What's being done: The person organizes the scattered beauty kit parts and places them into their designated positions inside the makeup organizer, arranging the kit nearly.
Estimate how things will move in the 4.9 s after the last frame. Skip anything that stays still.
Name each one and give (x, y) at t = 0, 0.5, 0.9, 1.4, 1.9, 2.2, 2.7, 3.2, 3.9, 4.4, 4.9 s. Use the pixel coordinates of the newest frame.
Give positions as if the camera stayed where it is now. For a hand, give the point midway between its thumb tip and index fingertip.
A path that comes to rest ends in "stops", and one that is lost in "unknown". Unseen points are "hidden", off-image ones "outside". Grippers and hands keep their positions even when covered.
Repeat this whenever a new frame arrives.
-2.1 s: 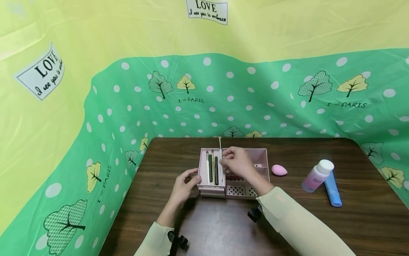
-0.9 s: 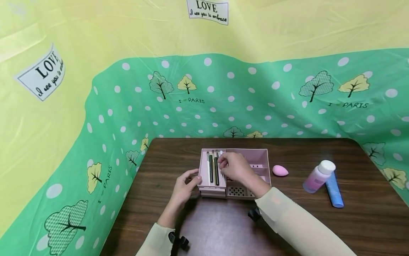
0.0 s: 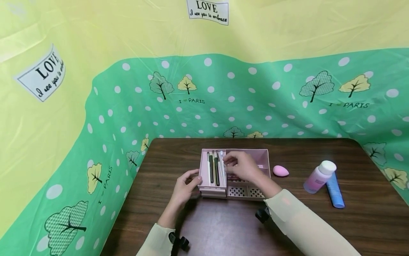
white makeup brush with dark tip: hidden hidden (291, 214) (291, 214) (291, 214) (291, 214) (293, 216) (293, 216) (292, 212) (285, 200) (274, 189)
right hand: (231, 166) (240, 166) (252, 168) (271, 174) (281, 186) (286, 196) (292, 204) (293, 206) (294, 201) (289, 190) (280, 178)

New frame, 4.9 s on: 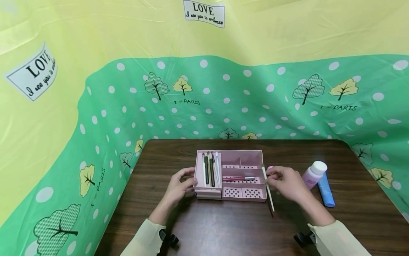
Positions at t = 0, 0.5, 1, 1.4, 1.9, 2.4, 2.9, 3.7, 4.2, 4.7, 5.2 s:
white makeup brush with dark tip: (268, 188) (257, 178) (243, 171) (229, 165) (217, 161) (207, 160) (202, 165) (200, 168) stops
right hand: (273, 178) (263, 167) (250, 160) (236, 156) (223, 152) (214, 154) (208, 159) (208, 160) (219, 159) (232, 159) (247, 160)

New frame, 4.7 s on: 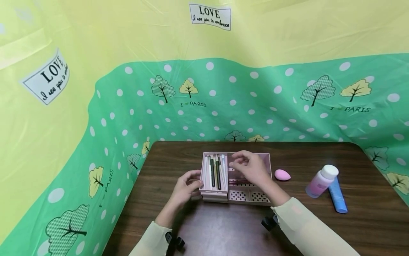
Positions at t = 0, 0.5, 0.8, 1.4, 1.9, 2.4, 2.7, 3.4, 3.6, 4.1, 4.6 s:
pink makeup sponge: (282, 175) (282, 175) (282, 175) (282, 175) (283, 175) (283, 174) (283, 175) (282, 173) (280, 172) (274, 173) (256, 182)
right hand: (238, 162) (254, 163) (261, 165) (282, 169) (286, 173) (289, 175) (289, 174) (290, 172) (288, 172) (282, 172) (265, 183)

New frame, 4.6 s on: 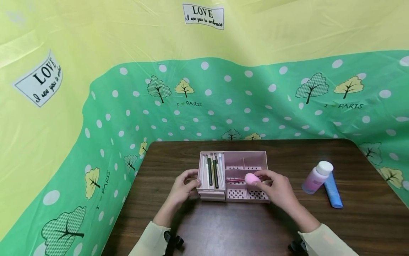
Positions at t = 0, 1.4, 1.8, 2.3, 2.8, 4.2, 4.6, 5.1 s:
pink makeup sponge: (252, 180) (236, 193) stops
right hand: (261, 181) (245, 194) (247, 191) (259, 187) (280, 188) (340, 185) (342, 185) (345, 186)

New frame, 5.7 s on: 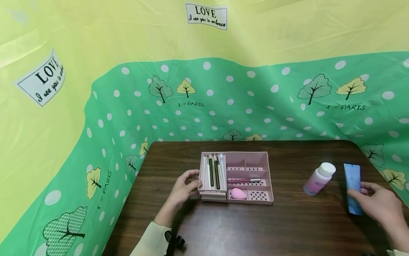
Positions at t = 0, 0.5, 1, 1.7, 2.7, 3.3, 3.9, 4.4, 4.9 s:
blue cosmetic tube: (353, 188) (363, 181) (368, 170) (333, 156) (275, 148) (252, 151) (240, 155) (236, 159) (235, 159)
right hand: (367, 190) (379, 181) (375, 169) (339, 157) (281, 147) (259, 150) (247, 156) (243, 161) (242, 163)

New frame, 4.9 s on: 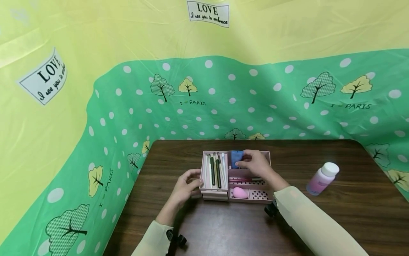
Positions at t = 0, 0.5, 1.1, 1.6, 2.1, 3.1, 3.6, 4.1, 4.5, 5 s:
right hand: (244, 163) (244, 163) (254, 163) (264, 167) (283, 173) (332, 185) (343, 187) (339, 178) (337, 177) (334, 174)

